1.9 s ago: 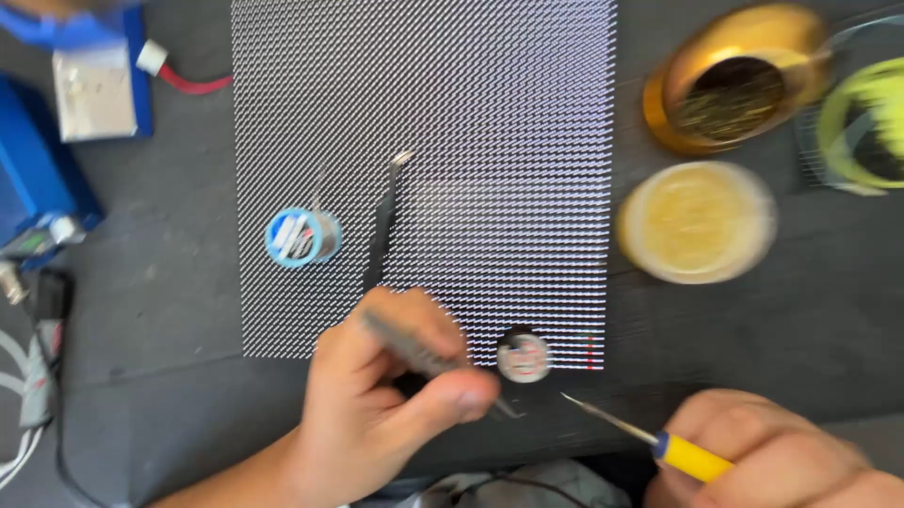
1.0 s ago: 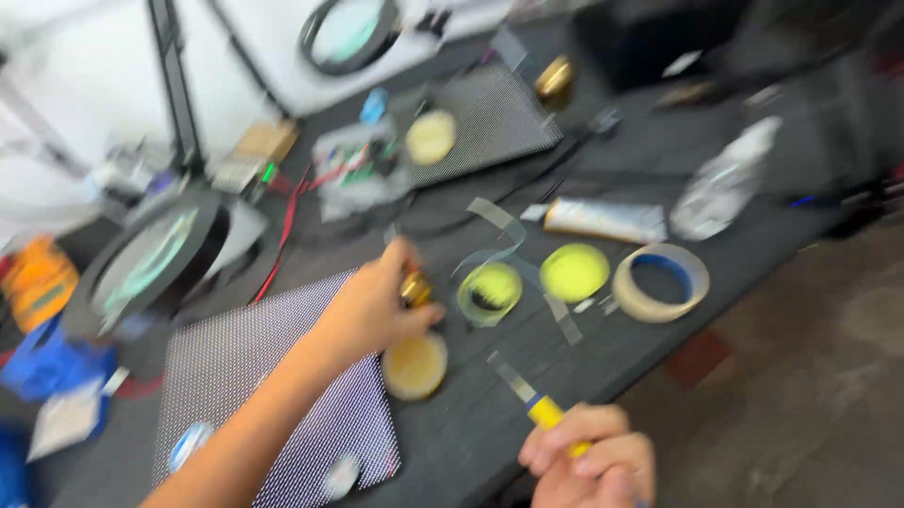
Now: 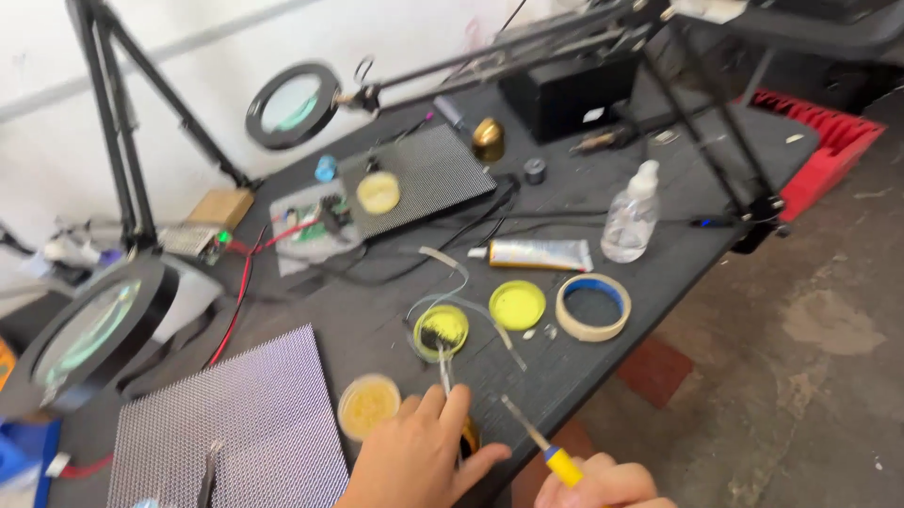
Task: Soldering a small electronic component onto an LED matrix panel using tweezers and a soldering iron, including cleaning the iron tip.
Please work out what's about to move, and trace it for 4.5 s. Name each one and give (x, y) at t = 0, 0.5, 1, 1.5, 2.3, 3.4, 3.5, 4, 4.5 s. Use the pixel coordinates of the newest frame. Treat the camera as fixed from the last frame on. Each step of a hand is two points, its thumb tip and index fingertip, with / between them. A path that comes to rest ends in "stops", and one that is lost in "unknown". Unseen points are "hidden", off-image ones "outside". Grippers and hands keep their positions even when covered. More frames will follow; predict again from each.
yellow and blue soldering iron: (516, 476) (471, 495) (460, 489) (454, 479) (459, 497) (493, 494) (494, 503) (484, 493) (399, 463)
silver perforated tweezers: (446, 378) (411, 387) (413, 391) (417, 393) (417, 395) (418, 384) (421, 385) (372, 358) (324, 406)
gold dome tip cleaner: (465, 440) (439, 440) (443, 437) (445, 438) (447, 429) (451, 431) (454, 427) (457, 415) (457, 415)
left hand: (504, 449)/(456, 405) (438, 416)/(419, 383) (451, 424)/(425, 394) (448, 421)/(431, 401) (450, 419)/(435, 402) (455, 415)/(435, 396) (459, 409)/(438, 392) (419, 378)/(411, 373) unknown

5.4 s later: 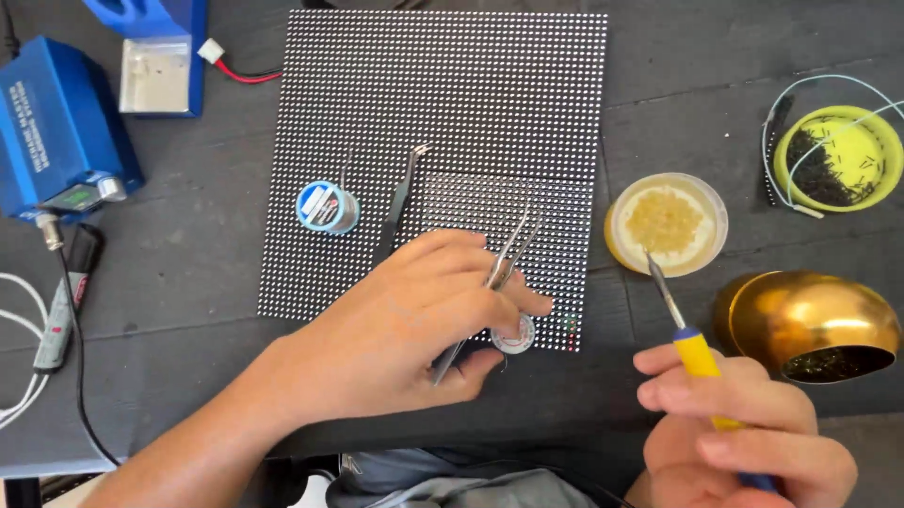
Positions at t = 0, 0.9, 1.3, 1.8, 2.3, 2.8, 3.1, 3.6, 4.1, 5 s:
yellow and blue soldering iron: (698, 358) (710, 365) (692, 368) (672, 367) (682, 327) (669, 324) (668, 319) (711, 330) (718, 343) (649, 381)
silver perforated tweezers: (487, 289) (456, 251) (468, 254) (476, 249) (472, 285) (477, 293) (470, 269) (460, 238) (446, 220) (454, 303)
small solder spool with white and red label: (513, 333) (480, 319) (503, 323) (507, 305) (525, 351) (528, 355) (520, 329) (506, 293) (510, 280) (510, 280)
left hand: (495, 347)/(508, 338) (474, 337)/(487, 296) (515, 334)/(508, 296) (525, 313)/(516, 286) (535, 376)/(521, 337) (541, 386)/(524, 345) (541, 362)/(515, 311) (529, 334)/(502, 275) (518, 344)/(517, 253) (497, 327)/(525, 299)
right hand: (764, 492)/(723, 444) (706, 426)/(743, 441) (680, 438)/(714, 448) (647, 446)/(678, 447) (555, 391)/(592, 365) (575, 382)/(570, 368) (567, 368)/(565, 359) (626, 391)/(635, 390) (698, 430)/(676, 410) (629, 452)/(613, 418)

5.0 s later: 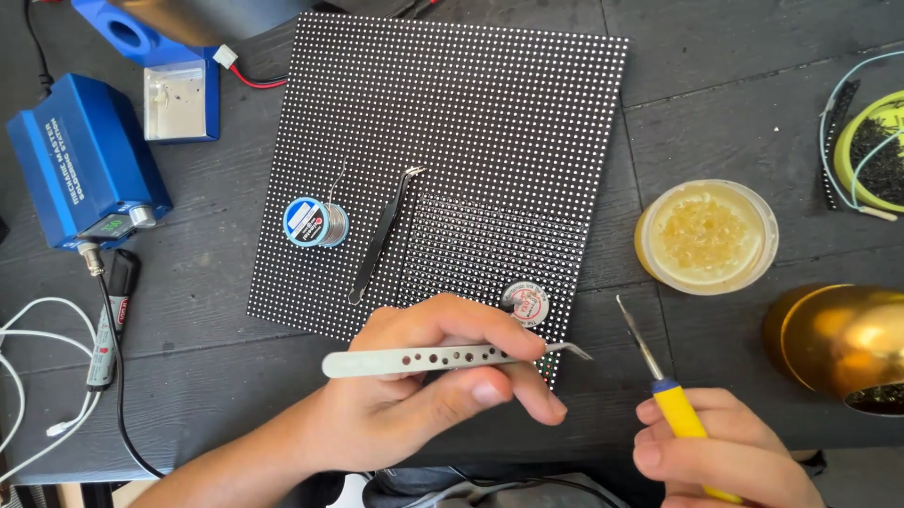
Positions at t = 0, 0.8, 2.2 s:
silver perforated tweezers: (452, 358) (472, 329) (457, 332)
left hand: (497, 386)/(529, 351) (516, 348)/(505, 317) (501, 331)/(486, 329)
right hand: (656, 487)/(638, 453) (640, 492)/(635, 471) (636, 488)/(628, 468)

